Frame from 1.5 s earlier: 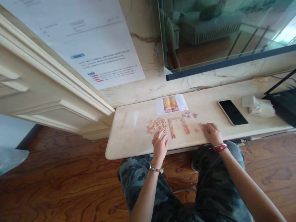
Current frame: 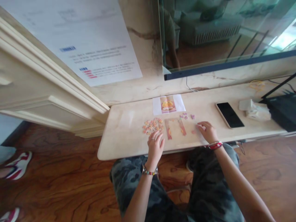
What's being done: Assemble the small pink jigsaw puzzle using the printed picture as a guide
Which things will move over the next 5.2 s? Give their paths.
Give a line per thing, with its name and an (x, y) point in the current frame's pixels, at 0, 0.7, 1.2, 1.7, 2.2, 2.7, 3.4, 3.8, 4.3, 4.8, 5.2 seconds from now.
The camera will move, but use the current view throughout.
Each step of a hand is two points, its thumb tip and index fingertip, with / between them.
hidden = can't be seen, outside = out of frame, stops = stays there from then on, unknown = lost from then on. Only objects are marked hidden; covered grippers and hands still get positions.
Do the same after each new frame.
small pink puzzle piece: (197, 126) (197, 132) (184, 136) (185, 136) (187, 137) (185, 138) (194, 137) (199, 131) stops
left hand: (163, 141)/(164, 135) (167, 149)/(168, 143) (175, 145)/(177, 140) (181, 142)/(184, 137) (180, 143)/(183, 139) (179, 143)/(182, 138) (172, 142)/(174, 137) (166, 139)/(172, 137) (169, 135)/(171, 137) stops
right hand: (199, 127)/(198, 126) (195, 136)/(195, 132) (188, 140)/(184, 138) (189, 138)/(187, 138) (188, 140)/(188, 137) (186, 139)/(187, 137) (195, 140)/(194, 134) (201, 134)/(199, 130) (171, 141)/(171, 140) (174, 140)/(171, 140) (174, 140)/(170, 140)

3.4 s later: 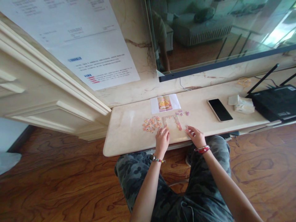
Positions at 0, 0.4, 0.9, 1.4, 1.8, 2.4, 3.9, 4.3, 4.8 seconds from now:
small pink puzzle piece: (187, 127) (187, 127) (187, 127) (187, 127) (187, 127) (187, 127) (181, 130) stops
small pink puzzle piece: (188, 130) (193, 125) stops
left hand: (168, 135)/(170, 131) (163, 133)/(168, 131) (166, 130)/(168, 131) (165, 129)/(167, 131) (165, 130)/(167, 131) (167, 131)/(167, 129) (172, 131)/(181, 128) (172, 131)/(181, 128) (174, 132)/(182, 129)
right hand: (188, 132)/(188, 128) (194, 127)/(193, 124) (168, 135)/(168, 134) (171, 133)/(168, 134) (170, 134)/(167, 134) (182, 139)/(181, 139) (182, 130)/(183, 131) stops

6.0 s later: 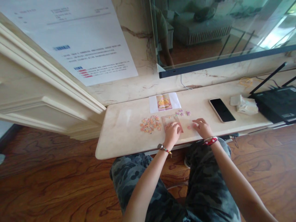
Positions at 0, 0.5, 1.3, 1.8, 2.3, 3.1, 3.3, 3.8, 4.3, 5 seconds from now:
small pink puzzle piece: (193, 121) (193, 124) (190, 126) stops
small pink puzzle piece: (194, 126) (194, 126) (180, 132) (172, 134) (169, 134) (185, 131) (197, 124) hidden hidden (195, 125)
left hand: (179, 130)/(180, 129) (164, 137)/(165, 133) (161, 140)/(164, 136) (161, 138)/(164, 135) (159, 135)/(163, 132) (161, 137)/(164, 132) (162, 135)/(164, 131) (159, 136)/(162, 131) (159, 137)/(162, 132) (162, 141)/(165, 137)
right hand: (194, 125)/(192, 123) (194, 127)/(192, 122) (180, 134)/(179, 131) (171, 134)/(171, 132) (170, 135)/(170, 135) (186, 132)/(186, 131) (196, 124)/(197, 123) (189, 128)/(189, 128) (191, 127)/(190, 126) (191, 132)/(189, 130)

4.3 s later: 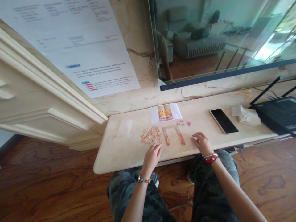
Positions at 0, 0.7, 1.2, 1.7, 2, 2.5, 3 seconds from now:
left hand: (160, 150)/(163, 144) (164, 154)/(167, 149) (165, 156)/(168, 151) (168, 151)/(170, 142) (171, 150)/(171, 141) stops
right hand: (194, 139)/(192, 137) (194, 144)/(191, 141) (194, 148)/(191, 145) (185, 140)/(181, 134) stops

